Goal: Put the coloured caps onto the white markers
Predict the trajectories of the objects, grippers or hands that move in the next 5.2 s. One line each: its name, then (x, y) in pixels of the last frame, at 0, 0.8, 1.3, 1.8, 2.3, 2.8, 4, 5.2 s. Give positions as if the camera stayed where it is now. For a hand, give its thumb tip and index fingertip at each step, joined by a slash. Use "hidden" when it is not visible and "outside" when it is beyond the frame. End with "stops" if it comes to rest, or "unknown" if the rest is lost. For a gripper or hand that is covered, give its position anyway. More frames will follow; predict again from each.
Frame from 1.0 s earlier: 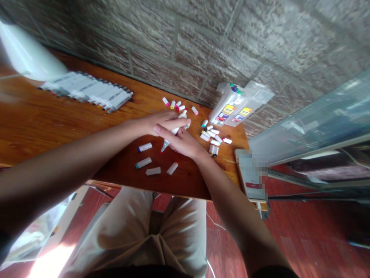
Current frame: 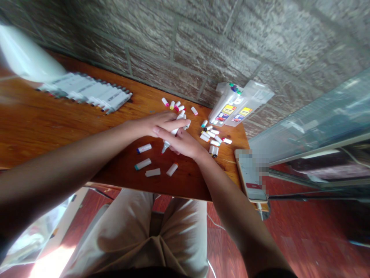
right hand: (150, 129)/(158, 140) (155, 127)/(169, 145) (150, 130)/(159, 142) (150, 134)/(157, 142) (149, 137)/(144, 131) (147, 145)/(145, 135) (150, 141)/(148, 134) (149, 140)/(150, 133)

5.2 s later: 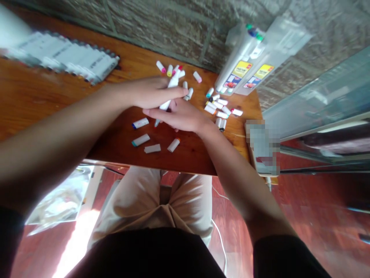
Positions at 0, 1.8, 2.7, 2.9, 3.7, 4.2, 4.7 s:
white marker with red tips: (168, 96) (169, 98) (168, 98) (170, 101) (174, 103) (172, 103) (170, 100)
left hand: (187, 91)/(170, 108) (187, 91)/(174, 109) (187, 91)/(174, 107) (189, 86)/(176, 107) (179, 103)/(192, 89) (182, 99)/(191, 95) (187, 94)/(185, 104)
right hand: (142, 112)/(144, 106) (143, 112)/(150, 111) (141, 112)/(150, 111) (142, 112)/(156, 115) (148, 99)/(171, 112) (146, 101)/(170, 113) (144, 100)/(169, 112)

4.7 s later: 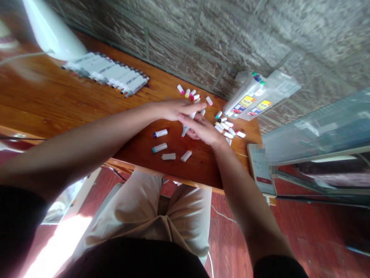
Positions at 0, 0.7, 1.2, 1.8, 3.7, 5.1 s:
left hand: (204, 116)/(199, 122) (208, 107)/(195, 128) (207, 108)/(194, 128) (208, 107)/(198, 126) (203, 118)/(186, 126) (207, 112)/(195, 122)
right hand: (174, 117)/(188, 128) (172, 116)/(180, 127) stops

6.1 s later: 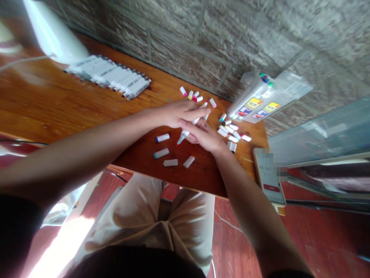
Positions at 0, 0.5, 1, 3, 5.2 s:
left hand: (210, 114)/(193, 126) (205, 117)/(203, 121) unknown
right hand: (175, 120)/(191, 135) (173, 122)/(190, 136) (174, 122)/(189, 135) (167, 121)/(174, 133) unknown

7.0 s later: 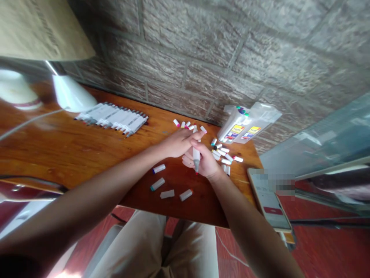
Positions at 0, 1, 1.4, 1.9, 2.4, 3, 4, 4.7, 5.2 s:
left hand: (204, 134)/(193, 147) (207, 136)/(192, 149) (207, 136)/(192, 149) (207, 137)/(190, 149) (208, 140)/(195, 151) (210, 143)/(197, 150) (202, 142)/(188, 152) (202, 143)/(192, 154) (204, 144)/(190, 156)
right hand: (191, 140)/(199, 158) (187, 144)/(197, 164) (188, 144)/(196, 164) (187, 144)/(195, 164) (184, 144)/(196, 164) (183, 143)/(192, 163) (182, 142)/(184, 159) (181, 142)/(184, 164) (179, 141)/(181, 160)

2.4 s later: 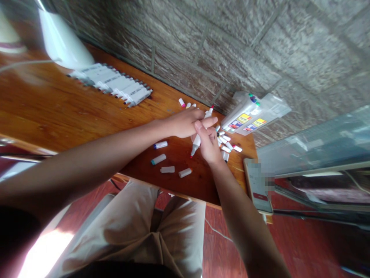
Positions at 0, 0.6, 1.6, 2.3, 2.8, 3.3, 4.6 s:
white marker with red tips: (201, 132) (200, 132) (194, 133) stops
left hand: (216, 123)/(200, 132) (217, 126)/(202, 133) (208, 125)/(192, 133) (208, 126)/(195, 136) (210, 127)/(193, 137) (211, 127)/(190, 137) (207, 125)/(190, 135)
right hand: (193, 121)/(200, 145) (191, 121)/(196, 143) (189, 120)/(187, 140) (189, 120)/(186, 144) (188, 118)/(184, 140) (187, 118)/(185, 142) (186, 118)/(186, 143)

